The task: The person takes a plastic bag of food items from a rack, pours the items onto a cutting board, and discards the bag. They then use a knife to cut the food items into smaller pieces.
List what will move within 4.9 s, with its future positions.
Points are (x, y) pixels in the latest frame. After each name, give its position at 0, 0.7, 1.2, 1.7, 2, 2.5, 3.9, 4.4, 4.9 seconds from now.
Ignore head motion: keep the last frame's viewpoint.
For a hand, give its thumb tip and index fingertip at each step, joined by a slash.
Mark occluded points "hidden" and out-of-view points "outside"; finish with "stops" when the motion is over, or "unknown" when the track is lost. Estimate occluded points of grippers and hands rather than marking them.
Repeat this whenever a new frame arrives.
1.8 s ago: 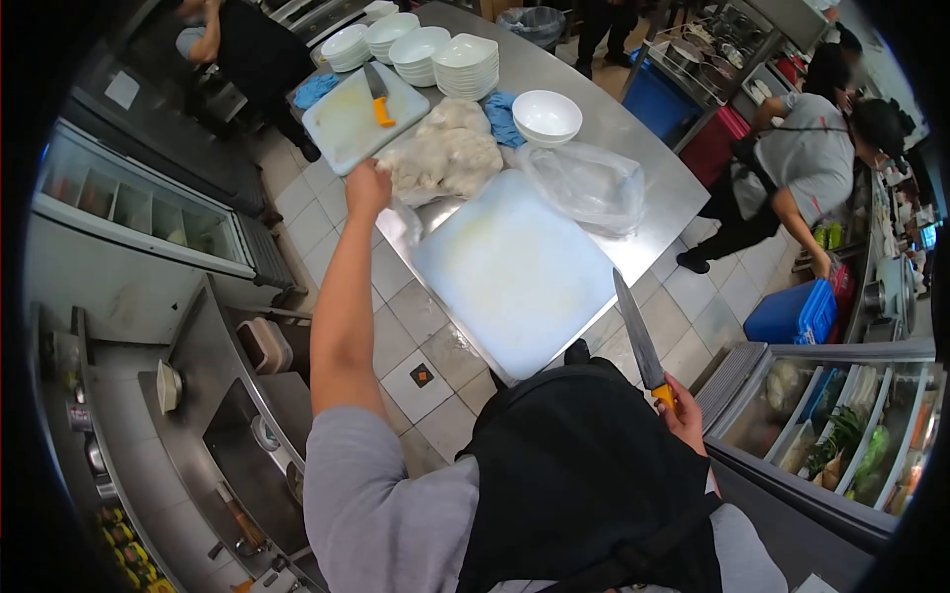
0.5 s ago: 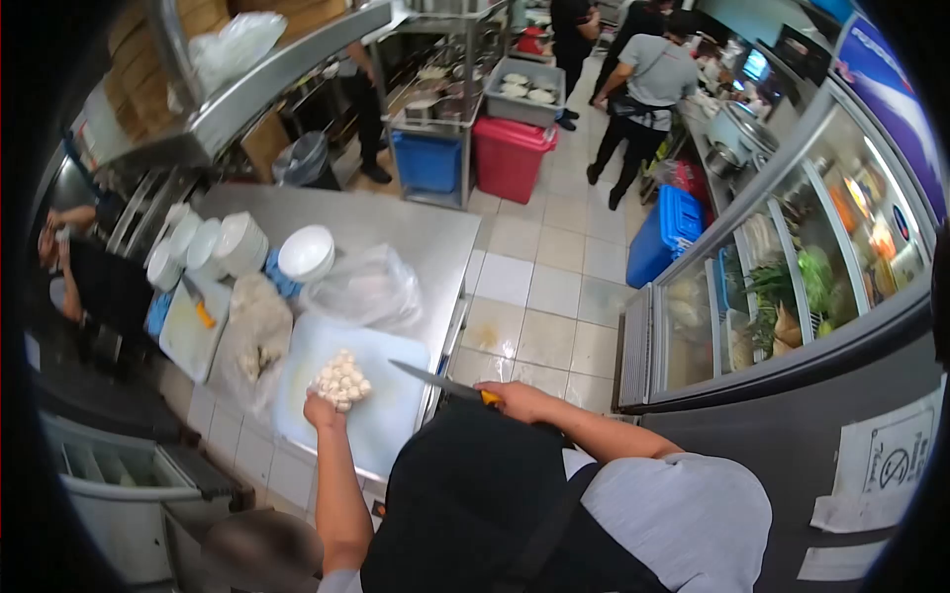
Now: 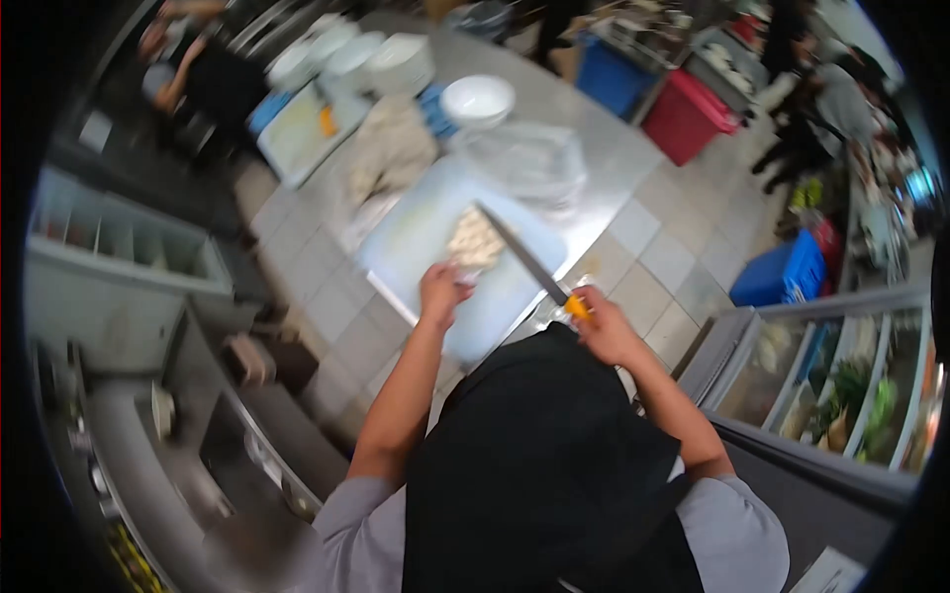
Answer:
large knife with yellow handle: (537, 267) (489, 286) (463, 285) (502, 294) (504, 265) (506, 221) stops
small clear plastic bag: (472, 243) (469, 251) (465, 256) (464, 255) (458, 256) (465, 266) (481, 275) (479, 260) (473, 268)
bunch of white food balls: (475, 239) (470, 246) (467, 251) (466, 250) (463, 251) (465, 263) (485, 288) (482, 269) (474, 270)
left hand: (453, 264)/(457, 264) (450, 282)/(457, 288) (443, 288)/(446, 298) (434, 291)/(436, 299) (427, 274)/(431, 270) (456, 267)/(464, 266) (487, 273)/(467, 268) (486, 270)/(488, 262) (467, 296)/(439, 271)
right hand: (575, 320)/(572, 296) (551, 319)/(512, 291) (525, 317)/(483, 292) (568, 319)/(529, 299) (595, 303)/(577, 275) (490, 304)/(478, 241) (480, 282)/(496, 265) (484, 275)/(504, 253) (494, 288)/(504, 258)

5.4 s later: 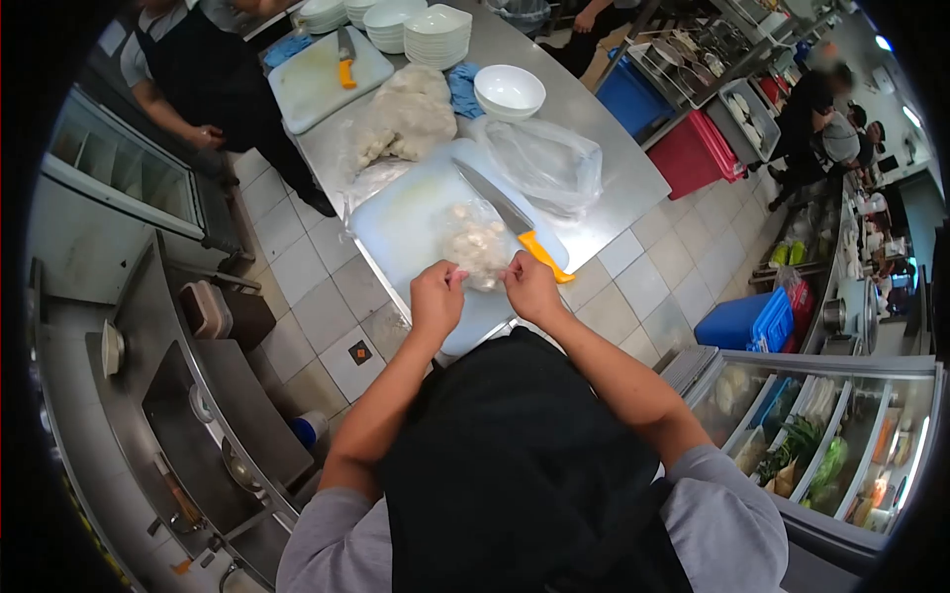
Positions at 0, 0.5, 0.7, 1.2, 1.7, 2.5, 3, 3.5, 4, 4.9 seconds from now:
small clear plastic bag: (477, 246) (467, 248) (454, 242) (460, 258) (433, 184) (431, 166) (449, 153) (568, 238) (581, 403) (531, 555)
bunch of white food balls: (477, 248) (464, 251) (455, 242) (463, 241) (451, 178) (445, 207) (445, 213) (457, 200) (443, 192) (443, 192)
left hand: (460, 274)/(459, 274) (483, 298)/(433, 245) (500, 297)/(437, 243) (474, 282)/(441, 246) (432, 199)/(434, 180) (442, 150)/(437, 142) (428, 198)/(407, 162) (453, 206)/(432, 166) (492, 282)/(487, 241) (539, 534)/(543, 525)
right hand: (501, 276)/(511, 274) (468, 269)/(484, 263) (447, 264)/(480, 262) (461, 287)/(469, 241) (414, 209)/(455, 162) (416, 208)/(439, 152) (457, 150)/(458, 135) (576, 236)/(560, 227) (585, 402)/(583, 396) (527, 554)/(527, 554)

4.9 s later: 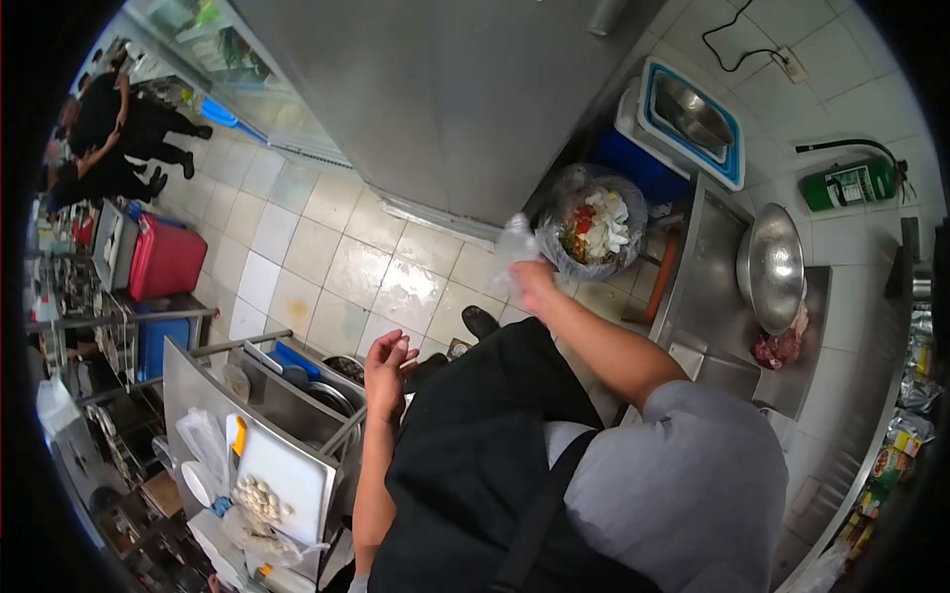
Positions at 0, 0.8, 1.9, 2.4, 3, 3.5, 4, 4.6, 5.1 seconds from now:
large knife with yellow handle: (235, 440) (235, 440) (234, 434) (206, 405) (247, 405) (251, 403) (254, 413) (262, 427) (258, 433)
left hand: (404, 341)/(402, 330) (307, 420)/(301, 415) (249, 488)/(238, 492) (253, 483)/(252, 495) (269, 471)/(270, 484) stops
right hand: (510, 264)/(516, 256) (295, 389)/(294, 383) (228, 429)/(219, 435) (195, 395)/(193, 404) (235, 397)/(235, 406) (243, 400)/(241, 393) (234, 402)/(233, 400) (240, 415)/(238, 413) (234, 419)/(231, 418)

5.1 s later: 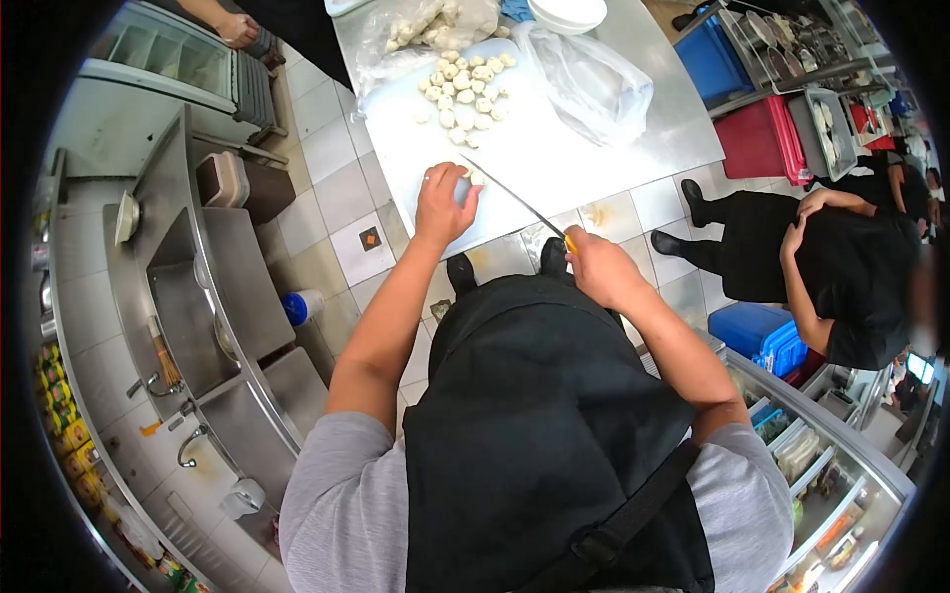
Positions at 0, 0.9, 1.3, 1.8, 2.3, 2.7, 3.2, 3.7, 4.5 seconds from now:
large knife with yellow handle: (534, 212) (550, 189) (559, 182) (559, 190) (566, 207) (545, 207) (533, 203) (531, 202) (546, 186)
left hand: (475, 189)/(464, 171) (433, 196)/(426, 192) (346, 255)/(360, 260) (336, 308)/(348, 303) (448, 204)/(435, 192) (475, 190)/(456, 169) (476, 187)/(464, 171) (474, 187)/(462, 171) (484, 183)/(466, 165)
right hand: (571, 256)/(576, 244) (589, 236)/(591, 218) (598, 237)/(600, 216) (597, 249)/(599, 228) (591, 260)/(588, 244) (581, 250)/(584, 234) (578, 246)/(582, 234) (584, 242)/(582, 227) (574, 229)/(578, 213)

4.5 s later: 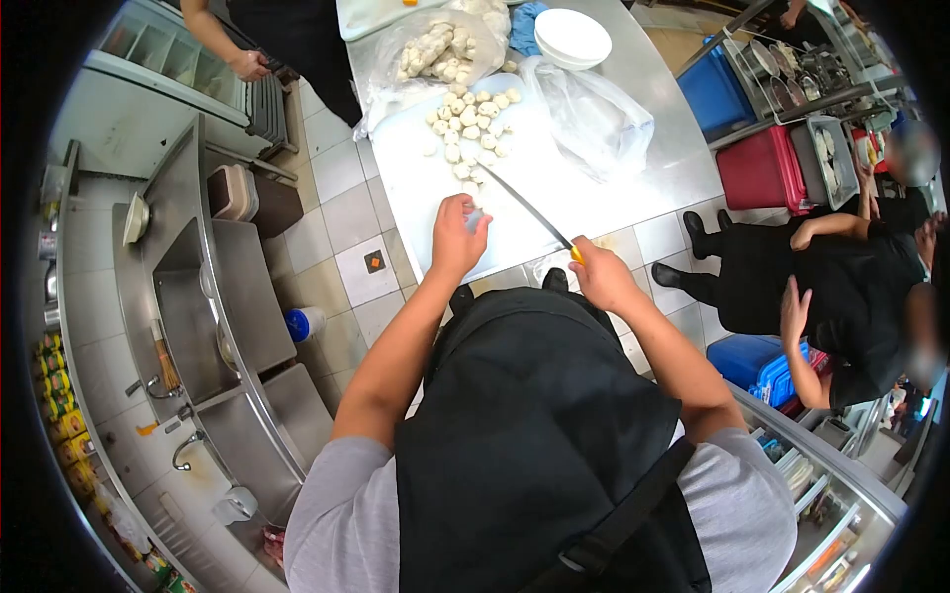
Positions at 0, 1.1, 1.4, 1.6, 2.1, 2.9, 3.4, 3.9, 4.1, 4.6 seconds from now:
large knife with yellow handle: (545, 224) (540, 250) (542, 255) (566, 254) (574, 232) (584, 244) (565, 249) (551, 265) (548, 270) (623, 218)
white food ball: (478, 215) hidden hidden hidden (496, 210) (496, 210) (496, 210) (496, 211) (492, 210) (588, 139)
white food ball: hidden hidden hidden hidden (483, 201) (483, 201) (483, 201) (481, 208) (477, 209) (568, 138)
left hand: (485, 219)/(469, 201) (514, 264)/(502, 224) (481, 241)/(475, 218) (453, 249)/(450, 241) (441, 279)/(443, 296) (433, 220)/(426, 213) (494, 230)/(474, 185) (497, 231)/(479, 193) (493, 225)/(474, 194) (579, 148)/(563, 122)
right hand: (571, 267)/(575, 252) (575, 282)/(572, 250) (583, 291)/(582, 259) (596, 294)/(598, 262) (607, 283)/(615, 252) (611, 293)/(618, 264) (601, 292)/(601, 267) (575, 294)/(571, 297) (568, 294)/(565, 297) (636, 257)/(631, 257)

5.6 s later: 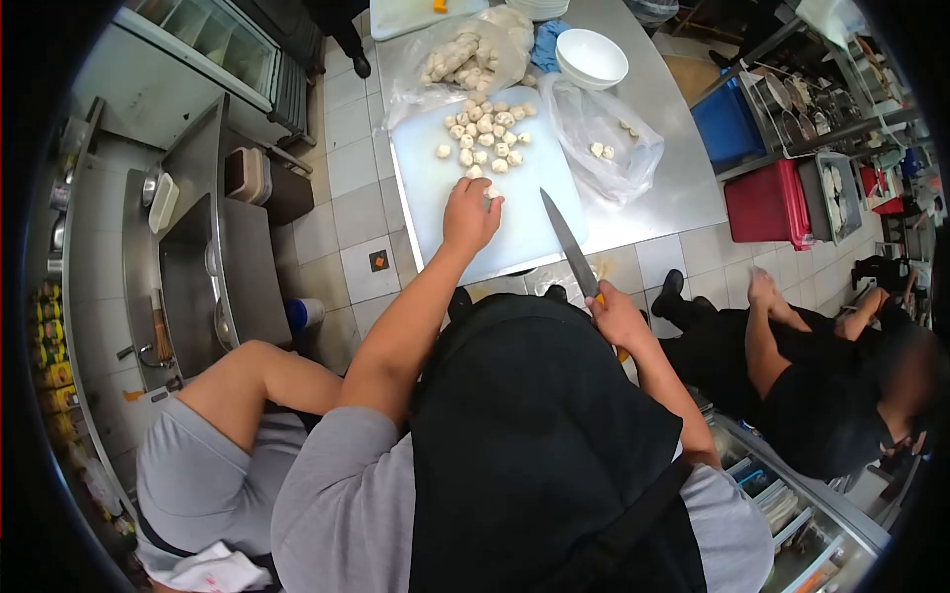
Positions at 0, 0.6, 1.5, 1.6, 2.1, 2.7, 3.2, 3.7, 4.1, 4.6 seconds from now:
large knife with yellow handle: (579, 265) (556, 242) (547, 240) (565, 246) (560, 260) (543, 240) (529, 245) (531, 246) (544, 262) (563, 241)
white food ball: (493, 193) (486, 215) (488, 216) (494, 214) (537, 182) stops
white food ball: hidden hidden hidden hidden (478, 179) (478, 217) (475, 217) (475, 224) hidden hidden
left hand: (497, 206)/(487, 187) (483, 217)/(484, 210) (484, 213)/(486, 209) (493, 208)/(492, 203) (471, 188)/(471, 172) (476, 225)/(476, 212) (471, 222)/(475, 215) (470, 225)/(473, 220) (461, 174)/(460, 164) (475, 208)/(473, 194)
right hand: (588, 301)/(598, 297) (589, 293)/(571, 243) (577, 279)/(560, 237) (583, 281)/(574, 237) (579, 293)/(570, 248) (574, 291)/(559, 244) (583, 296)/(545, 250) (552, 278)/(536, 236) (565, 297)/(555, 252) (575, 290)/(574, 244)

